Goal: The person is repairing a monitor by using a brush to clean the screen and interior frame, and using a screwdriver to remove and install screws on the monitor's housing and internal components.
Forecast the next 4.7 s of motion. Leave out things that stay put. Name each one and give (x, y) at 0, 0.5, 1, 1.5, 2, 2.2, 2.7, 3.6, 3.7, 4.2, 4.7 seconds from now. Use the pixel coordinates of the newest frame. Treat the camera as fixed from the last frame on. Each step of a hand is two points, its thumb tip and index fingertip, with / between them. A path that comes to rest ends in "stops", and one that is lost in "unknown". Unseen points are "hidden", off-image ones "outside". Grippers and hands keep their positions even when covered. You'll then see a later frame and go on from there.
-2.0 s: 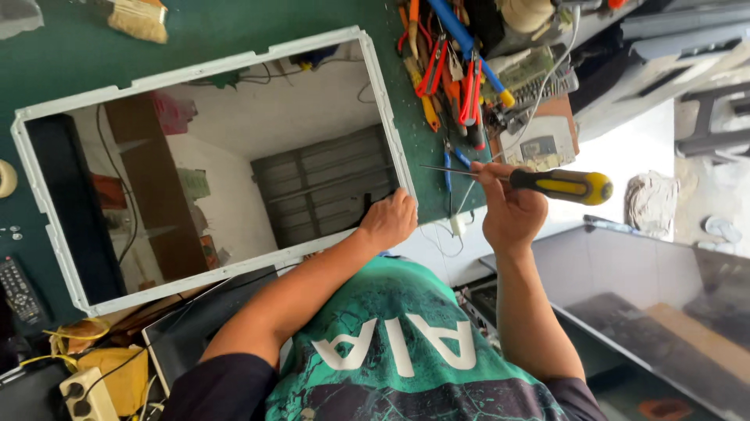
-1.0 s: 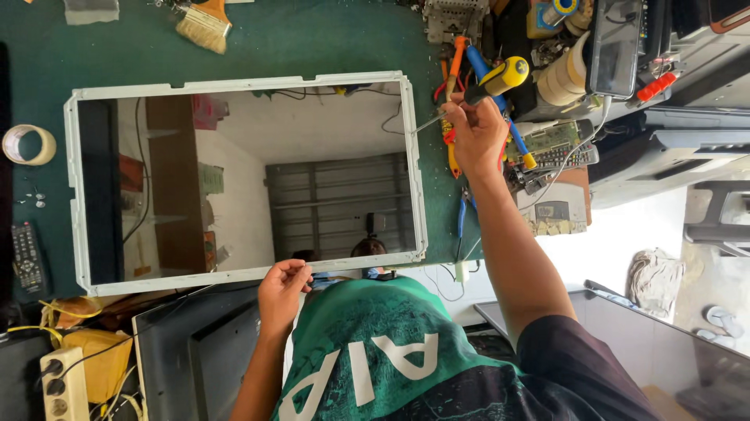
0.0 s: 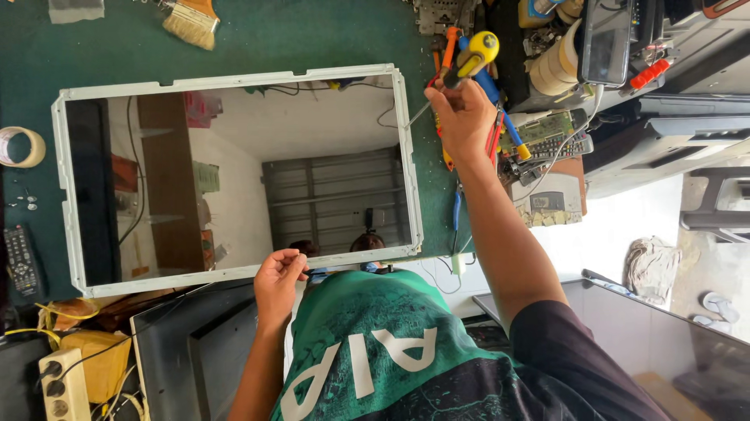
yellow and black screwdriver: (457, 72) (446, 63) (440, 56) (439, 68) (450, 79) (479, 37) outside outside stops
left hand: (303, 265)/(299, 259) (301, 268)/(297, 263) (320, 232)/(326, 232) (413, 136)/(411, 123) (408, 136)/(406, 133) (406, 138)/(403, 136) (403, 126)/(406, 139) (283, 243)/(288, 242) (282, 245)/(289, 242) (277, 250)/(289, 245) (280, 255)/(291, 256)
right hand: (435, 96)/(442, 95) (422, 89)/(426, 82) (423, 91)/(424, 76) (419, 99)/(428, 91) (430, 98)/(435, 90) (449, 61)/(455, 56) (417, 19)/(421, 11) (422, 9)/(422, 7) stops

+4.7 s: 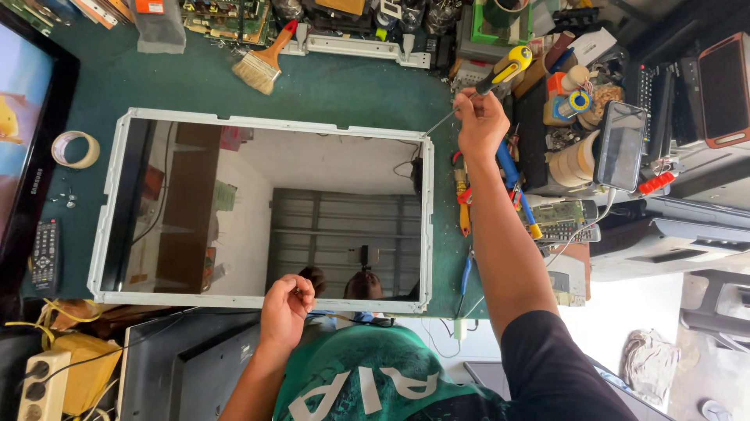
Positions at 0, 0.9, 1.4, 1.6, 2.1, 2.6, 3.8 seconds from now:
yellow and black screwdriver: (486, 85) (470, 70) (465, 65) (453, 73) (454, 71) (460, 79) (567, 283)
left hand: (294, 291)/(305, 295) (296, 293)/(300, 294) (325, 266)/(327, 268) (353, 228)/(361, 236) (422, 150)/(422, 138) (427, 146)/(428, 144) (385, 89)/(384, 107)
right hand: (462, 100)/(465, 96) (448, 87)/(455, 93) (445, 90)/(447, 83) (434, 89)/(442, 85) (442, 95)/(443, 86) (441, 102)/(448, 95) (522, 258)/(528, 256)

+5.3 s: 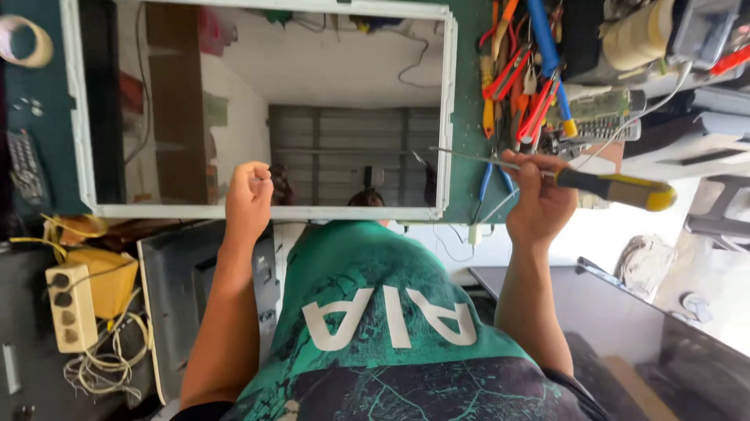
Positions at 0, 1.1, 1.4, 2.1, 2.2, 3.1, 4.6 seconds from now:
yellow and black screwdriver: (574, 179) (473, 136) stops
short metal bezel strip: (446, 113) (446, 113) (445, 125) (448, 120) (449, 116) (367, 114) outside
left hand: (267, 189)/(265, 180) (330, 223)/(335, 218) (326, 227)/(329, 217) (327, 225)/(333, 212) (327, 225)/(333, 211) (381, 152)/(379, 130) outside
right hand: (532, 170)/(536, 167) (463, 164)/(478, 160) (432, 178)/(449, 170) (433, 172)/(448, 171) (437, 170)/(449, 171) (435, 203)/(420, 201) (477, 318)/(458, 324)

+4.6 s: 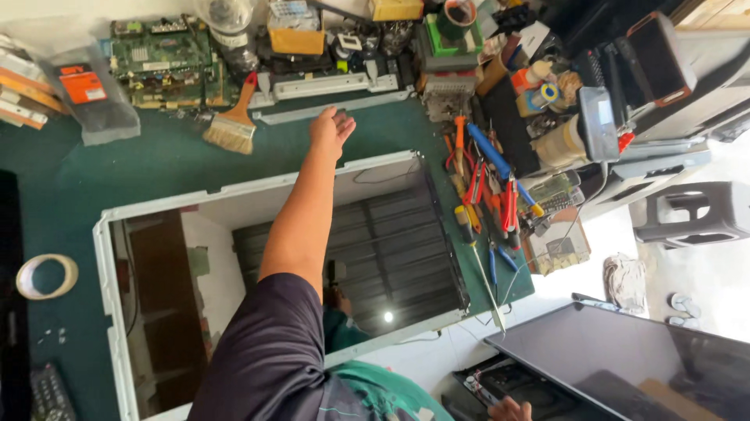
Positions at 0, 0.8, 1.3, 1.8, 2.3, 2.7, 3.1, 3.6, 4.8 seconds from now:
yellow and black screwdriver: (470, 239) (470, 239) (475, 231) (293, 316) (61, 328) (44, 330) (45, 331) (37, 327) (17, 351)
left hand: (336, 105)/(336, 113) (345, 362)/(340, 353) (296, 405)/(294, 397) outside (89, 375)/(101, 359) (96, 368)/(107, 356) (95, 369)/(109, 354) (80, 376)/(90, 363) (113, 363)/(111, 358)
right hand: (537, 397)/(523, 411) (477, 278)/(481, 270) (495, 260)/(490, 254) (254, 348)/(252, 347) (44, 398)/(48, 394) (37, 396)/(38, 391) (41, 395)/(48, 393) (49, 386)/(53, 388) (3, 401)/outside

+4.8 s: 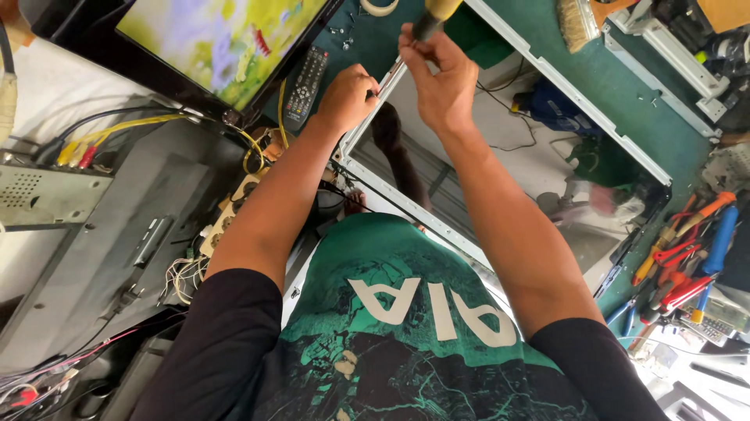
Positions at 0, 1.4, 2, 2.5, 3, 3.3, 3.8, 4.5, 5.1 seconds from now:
yellow and black screwdriver: (424, 28) (391, 124) (378, 125) (382, 130) (377, 117) (410, 120) (581, 20) outside outside
left hand: (382, 101)/(385, 95) (343, 169)/(349, 158) (341, 173)/(344, 161) (343, 168)/(341, 161) (349, 167)/(346, 163) (345, 168)/(343, 163) (338, 146)/(340, 151) (324, 154)/(334, 151) (322, 144)/(333, 141)
right hand: (406, 54)/(407, 36) (368, 149)/(374, 139) (359, 152)/(356, 141) (345, 161)/(346, 150) (347, 160)/(352, 134) (376, 144)/(377, 133) (536, 27)/(544, 24) outside outside

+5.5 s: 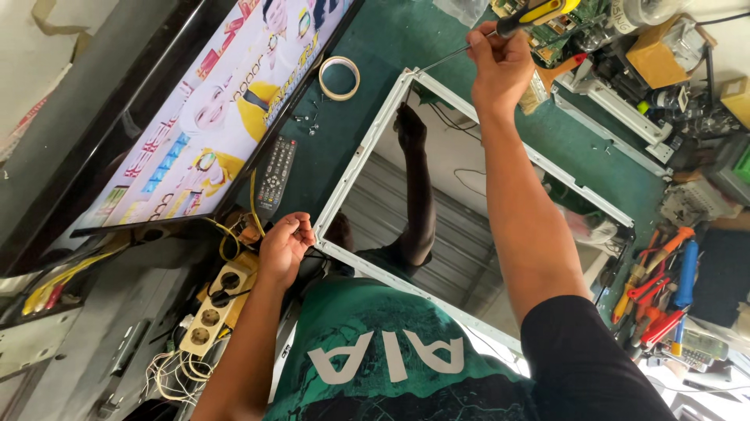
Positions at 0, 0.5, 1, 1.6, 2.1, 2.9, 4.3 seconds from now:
yellow and black screwdriver: (506, 27) (499, 16) (493, 12) (497, 2) (504, 4) (498, 4) (495, 4)
left hand: (297, 228)/(308, 224) (296, 228)/(308, 225) (297, 226)/(309, 223) (313, 214)/(324, 214) (413, 94)/(426, 67) (408, 93)/(427, 65) (415, 83)/(426, 70)
right hand: (479, 40)/(482, 38) (472, 28)/(475, 29) (471, 30)/(471, 26) (467, 15)/(472, 18) (474, 23)/(478, 14) (468, 23)/(476, 22) (465, 23)/(472, 16)

